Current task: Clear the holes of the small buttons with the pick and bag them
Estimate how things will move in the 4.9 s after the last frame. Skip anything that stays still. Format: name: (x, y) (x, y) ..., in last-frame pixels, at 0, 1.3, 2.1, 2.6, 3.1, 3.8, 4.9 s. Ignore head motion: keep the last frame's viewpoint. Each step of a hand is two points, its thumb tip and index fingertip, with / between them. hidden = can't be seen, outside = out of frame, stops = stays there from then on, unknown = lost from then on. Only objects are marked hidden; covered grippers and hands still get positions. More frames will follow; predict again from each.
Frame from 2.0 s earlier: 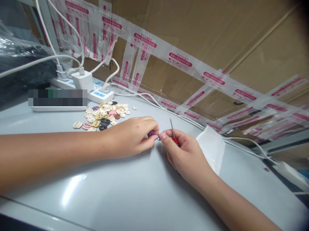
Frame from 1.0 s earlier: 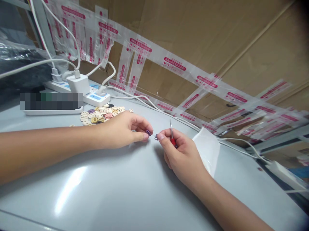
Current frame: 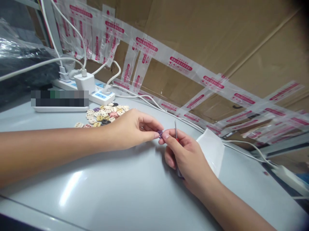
pick with red and purple handle: (177, 140) (178, 163) (181, 159) (183, 161) (180, 162) (181, 160) (179, 157)
purple button: (160, 133) (161, 135) (160, 136) (160, 137) (158, 139) (160, 136) (160, 140)
left hand: (159, 137)/(166, 136) (159, 138)/(165, 135) (156, 139)/(166, 139) (157, 140)/(166, 140) (158, 140)/(165, 143) stops
right hand: (162, 131)/(162, 141) (161, 134)/(160, 144) (164, 132)/(163, 140) (163, 136)/(166, 144) (160, 137)/(163, 144) (162, 136)/(164, 144) (162, 135)/(163, 149)

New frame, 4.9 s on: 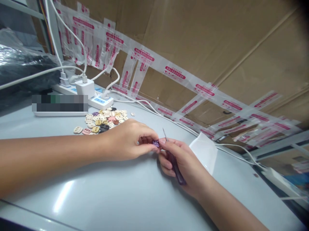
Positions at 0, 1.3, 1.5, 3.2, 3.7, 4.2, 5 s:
pick with red and purple handle: (173, 160) (189, 154) (191, 148) (187, 142) (177, 142) (174, 140) (162, 142)
small white plastic bag: (205, 151) (195, 156) (193, 149) (190, 161) (216, 160) stops
left hand: (155, 146)/(159, 147) (139, 137)/(146, 147) (140, 137)/(152, 142) (137, 109)/(136, 107) (125, 118)/(123, 120) unknown
right hand: (158, 139)/(159, 152) (192, 163)/(200, 172) (195, 157)/(197, 165) (187, 148)/(194, 160) (173, 144)/(185, 157) (171, 142)/(181, 157) (167, 147)/(166, 158)

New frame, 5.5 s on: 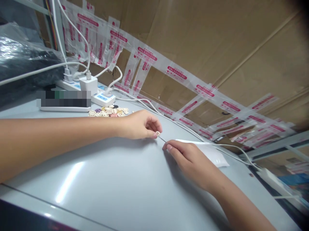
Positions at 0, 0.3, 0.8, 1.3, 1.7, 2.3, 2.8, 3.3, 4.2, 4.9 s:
pick with red and purple handle: (164, 141) (166, 138) (167, 139) (168, 140) (168, 138) (170, 135) (176, 140) (183, 140) (179, 140) (178, 139)
cream button: (158, 133) (159, 131) (160, 132) (161, 133) (161, 132) (161, 129) (163, 139) (162, 136) (166, 137) (166, 137)
left hand: (158, 138)/(160, 135) (160, 135)/(161, 133) (161, 137)/(162, 134) (159, 136)/(162, 136) (162, 134)/(162, 135) (164, 134)/(163, 132) (166, 144)/(166, 142) (164, 140)/(164, 137) (166, 139)/(162, 141) (167, 138)/(162, 141)
right hand: (168, 145)/(169, 158) (169, 144)/(170, 155) (171, 147)/(175, 157) (173, 148)/(176, 157) (174, 149)/(177, 157) (177, 146)/(178, 154) (166, 141)/(167, 149) (171, 139)/(173, 145) (166, 136)/(168, 144) (165, 136)/(168, 144)

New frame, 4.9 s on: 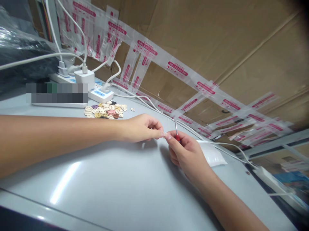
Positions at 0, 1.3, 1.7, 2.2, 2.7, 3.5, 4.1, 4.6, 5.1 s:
cream button: (165, 135) (163, 135) (163, 135) (163, 135) (163, 135) (158, 135) (160, 133) (154, 136) (151, 136)
left hand: (167, 136)/(161, 138) (164, 138)/(160, 139) (164, 137)/(160, 139) (164, 137)/(160, 139) (165, 137)/(160, 139) (165, 139)/(162, 135) (161, 135)/(162, 135) (155, 135)/(159, 137) (154, 124)/(158, 124)

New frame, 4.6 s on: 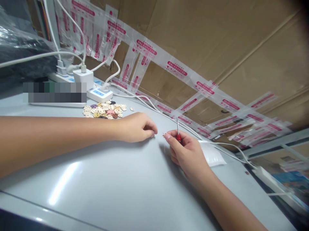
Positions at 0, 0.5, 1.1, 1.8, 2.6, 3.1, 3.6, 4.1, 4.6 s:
left hand: (154, 135)/(158, 137) (153, 124)/(157, 124) (143, 121)/(159, 119) (142, 123)/(156, 124) (142, 125)/(153, 127) (144, 126)/(151, 130) stops

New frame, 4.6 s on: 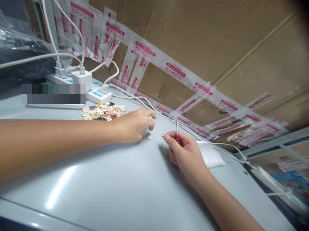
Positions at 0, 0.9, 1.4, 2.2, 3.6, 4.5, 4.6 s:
pick with red and purple handle: (178, 138) (182, 137) (201, 128) (181, 140) (181, 137) stops
cream button: (149, 137) (149, 137) (153, 136) (159, 134) (164, 133) (167, 133) (166, 132)
left hand: (143, 129)/(150, 133) (149, 129)/(156, 126) (151, 137)/(157, 136) (160, 137)/(161, 135) (165, 135)/(164, 133) (168, 136)/(170, 136) (169, 137)/(172, 136)
right hand: (163, 133)/(166, 140) (167, 130)/(172, 137) (184, 126)/(189, 130) (165, 137)/(167, 143) (164, 134)/(165, 139) (166, 134)/(164, 140) (167, 133)/(165, 139)

